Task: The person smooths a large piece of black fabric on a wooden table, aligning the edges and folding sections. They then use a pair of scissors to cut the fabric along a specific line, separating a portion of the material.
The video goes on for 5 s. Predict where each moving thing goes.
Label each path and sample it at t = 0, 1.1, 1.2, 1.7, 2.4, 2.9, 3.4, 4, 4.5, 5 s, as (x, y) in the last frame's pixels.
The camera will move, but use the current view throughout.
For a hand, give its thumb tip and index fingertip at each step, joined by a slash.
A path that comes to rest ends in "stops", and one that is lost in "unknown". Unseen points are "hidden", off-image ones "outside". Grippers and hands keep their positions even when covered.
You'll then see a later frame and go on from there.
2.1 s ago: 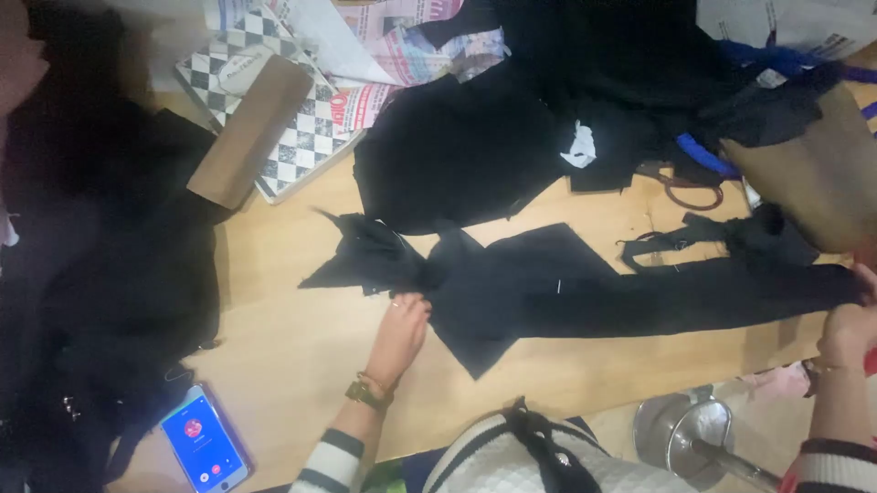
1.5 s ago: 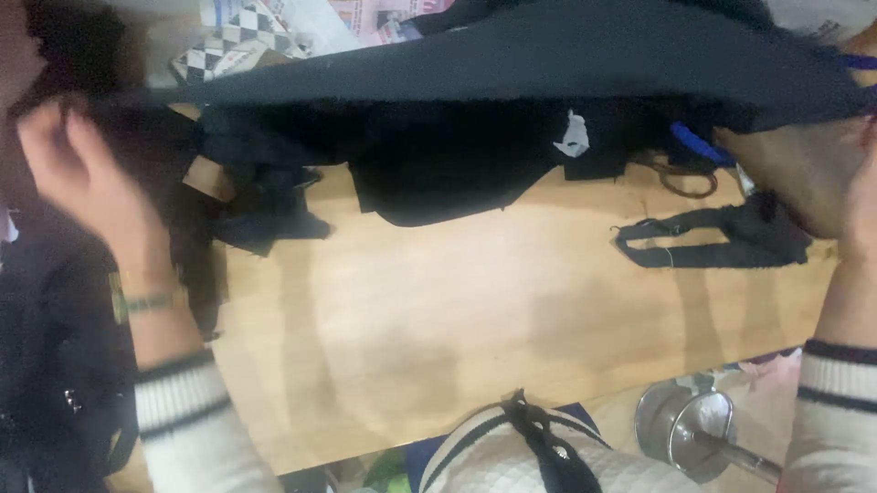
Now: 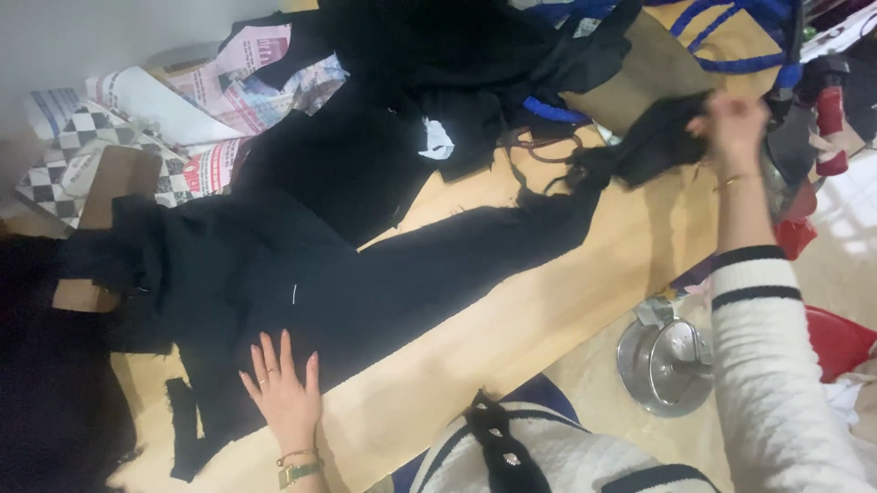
long black fabric piece: (322, 290) (331, 288) (331, 288) (331, 288) (373, 294) (384, 288) (361, 290) (350, 294) (342, 302) (373, 268)
ragged black fabric scrap: (644, 148) (660, 132) stops
left hand: (314, 356)/(285, 333) (573, 286)/(563, 243) (573, 283)/(563, 241) (509, 273)/(498, 239) (488, 308)/(463, 273) (384, 392)/(347, 371) (269, 395)/(309, 357) (338, 385)/(320, 364) (348, 405)/(334, 397) (424, 329)/(419, 325)
right hand: (713, 93)/(708, 102) (554, 136)/(548, 126) (587, 138)/(581, 127) (576, 190)/(600, 178) (692, 185)/(686, 183) (750, 159)/(727, 144) (342, 393)/(329, 343) (457, 297)/(448, 287) (512, 249)/(494, 231) (426, 337)/(408, 304)

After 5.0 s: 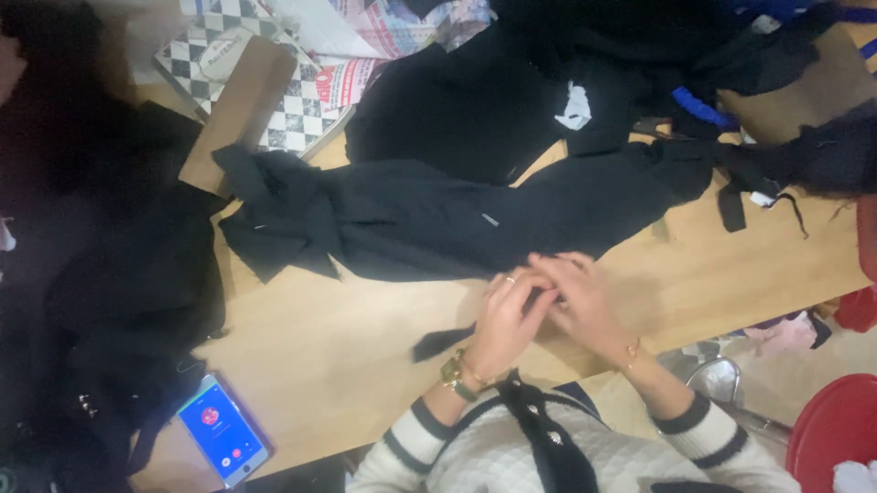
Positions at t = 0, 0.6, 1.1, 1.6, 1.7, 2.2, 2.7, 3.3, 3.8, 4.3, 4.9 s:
long black fabric piece: (486, 222) (529, 241) (512, 134) (446, 31) (482, 93) (498, 223) (494, 241) (506, 278) (497, 264) (495, 262) (501, 267)
left hand: (548, 293)/(542, 288) (406, 285)/(415, 273) (333, 148)/(297, 120) (98, 138)/(85, 101) (188, 237)/(196, 192) (355, 345)/(360, 326) (363, 359)/(371, 343) (352, 382)/(359, 369) (343, 335)/(339, 323) (342, 331)/(331, 317) (367, 336)/(340, 318)
right hand: (544, 301)/(533, 265) (780, 247)/(773, 239) (709, 19)/(711, 2) unknown

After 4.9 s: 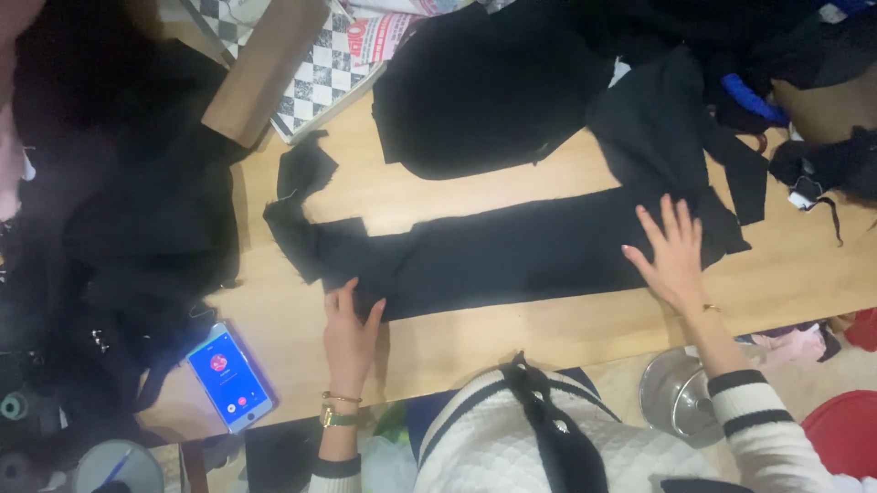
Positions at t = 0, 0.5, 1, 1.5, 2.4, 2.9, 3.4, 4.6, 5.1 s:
long black fabric piece: (521, 251) (524, 251) (511, 252) (496, 258) (505, 259) (507, 259) (534, 254) (521, 251) (506, 251)
left hand: (381, 304)/(356, 284) (458, 283)/(443, 248) (437, 287)/(414, 253) (657, 300)/(666, 249) (675, 305)/(683, 260) (628, 267)/(631, 241) (572, 221)/(571, 207) (461, 261)/(443, 236) (336, 268)/(319, 259)
right hand: (621, 250)/(635, 209) (669, 213)/(673, 191) (685, 222)/(696, 205) (674, 232)/(678, 230) (704, 176)/(703, 171) (672, 186)/(685, 181) (736, 223)/(743, 223) (680, 210)/(688, 205) (645, 221)/(668, 191)

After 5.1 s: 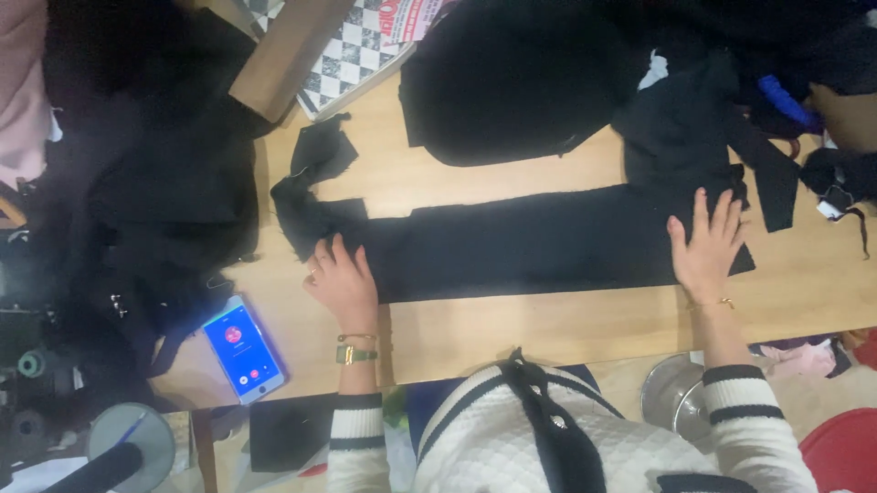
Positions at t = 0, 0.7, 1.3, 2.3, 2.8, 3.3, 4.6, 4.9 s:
left hand: (358, 247)/(340, 238) (429, 189)/(423, 175) (504, 170)/(501, 151) (631, 264)/(628, 223) (670, 245)/(671, 208) (673, 248)/(675, 204) (700, 258)/(700, 213) (701, 261)/(701, 210)
right hand: (674, 220)/(701, 190) (656, 146)/(663, 127) (704, 145)/(702, 134) (759, 236)/(766, 233) (696, 174)/(704, 166) (749, 185)/(759, 167) (734, 191)/(730, 180) (683, 170)/(699, 146)

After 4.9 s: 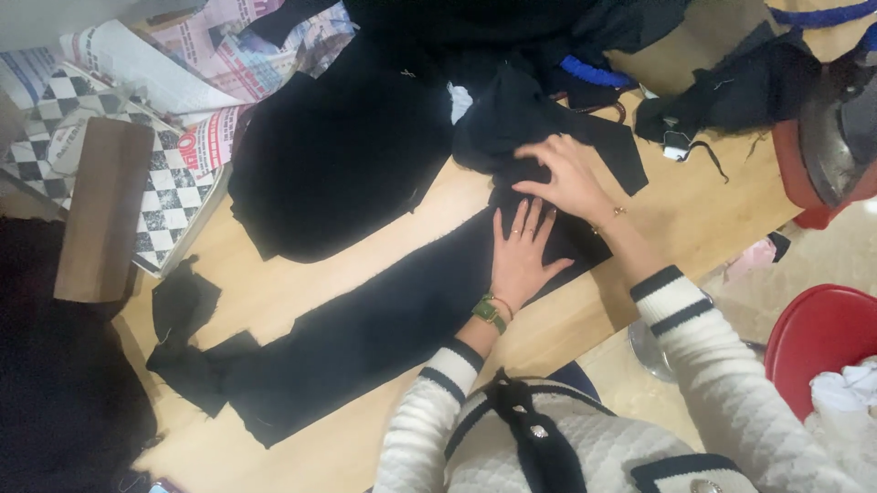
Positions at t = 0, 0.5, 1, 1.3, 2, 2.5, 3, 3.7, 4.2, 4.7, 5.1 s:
long black fabric piece: (432, 290) (430, 292) (431, 294) (457, 284) (478, 313) stops
curved black fabric panel: (338, 164) (338, 164) (338, 164) (338, 164) (342, 161) (330, 124) (314, 119) (319, 213) (379, 302) (404, 292) (409, 288)
left hand: (573, 257)/(553, 209) (572, 253)/(544, 198) (491, 179)/(483, 181) (465, 195)/(457, 189) (372, 221)/(362, 216) (311, 192)/(303, 175) (188, 168)/(184, 152) (142, 340)/(152, 312) (312, 403)/(310, 389) (273, 392)/(244, 393) (266, 418)/(262, 409)
right hand: (518, 183)/(521, 156) (608, 131)/(616, 114) (538, 214)/(540, 180) (553, 212)/(557, 180) (413, 188)/(412, 183) (379, 125)/(364, 118) (411, 116)/(398, 107) (424, 153)/(420, 149) (488, 265)/(476, 252) (565, 224)/(574, 211) (587, 210)/(592, 202)

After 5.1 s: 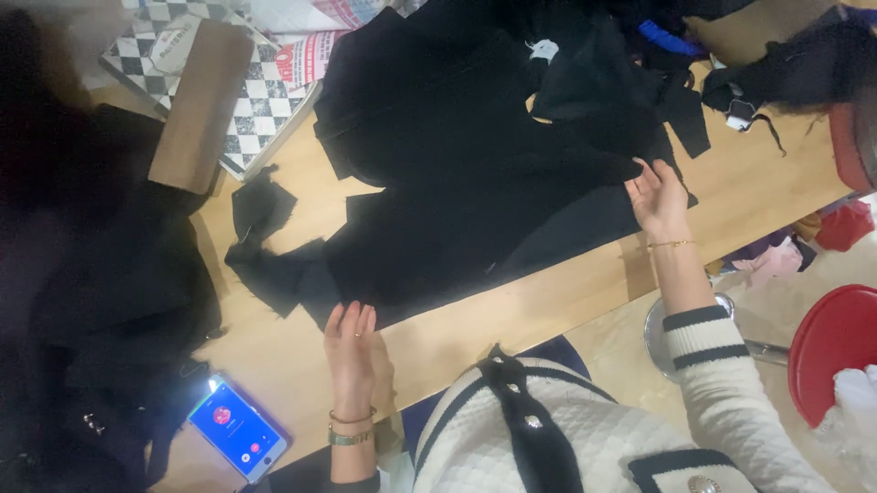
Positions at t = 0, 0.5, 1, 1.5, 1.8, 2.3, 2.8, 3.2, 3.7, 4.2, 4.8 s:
curved black fabric panel: (480, 219) (485, 220) (484, 221) (461, 208) (451, 229) (460, 233) (464, 228) (472, 221) (476, 221) (478, 218) (481, 213)
left hand: (352, 305)/(337, 308) (362, 294)/(344, 292) (375, 269)/(371, 249) (323, 287)/(301, 250) (358, 307)/(336, 276) (323, 284)/(295, 271) (325, 277)/(301, 253) (327, 281)/(309, 253) (336, 275)/(295, 260) (334, 274)/(301, 258) (374, 252)/(348, 238)
right hand: (658, 163)/(659, 162) (643, 170)/(664, 167) (622, 154)/(645, 135) (645, 126)/(641, 111) (602, 171)/(595, 157) (638, 152)/(649, 146) (620, 145)/(622, 125) (657, 107)/(654, 91) (664, 127)/(667, 106) (675, 131)/(661, 122) (635, 119)/(636, 107)

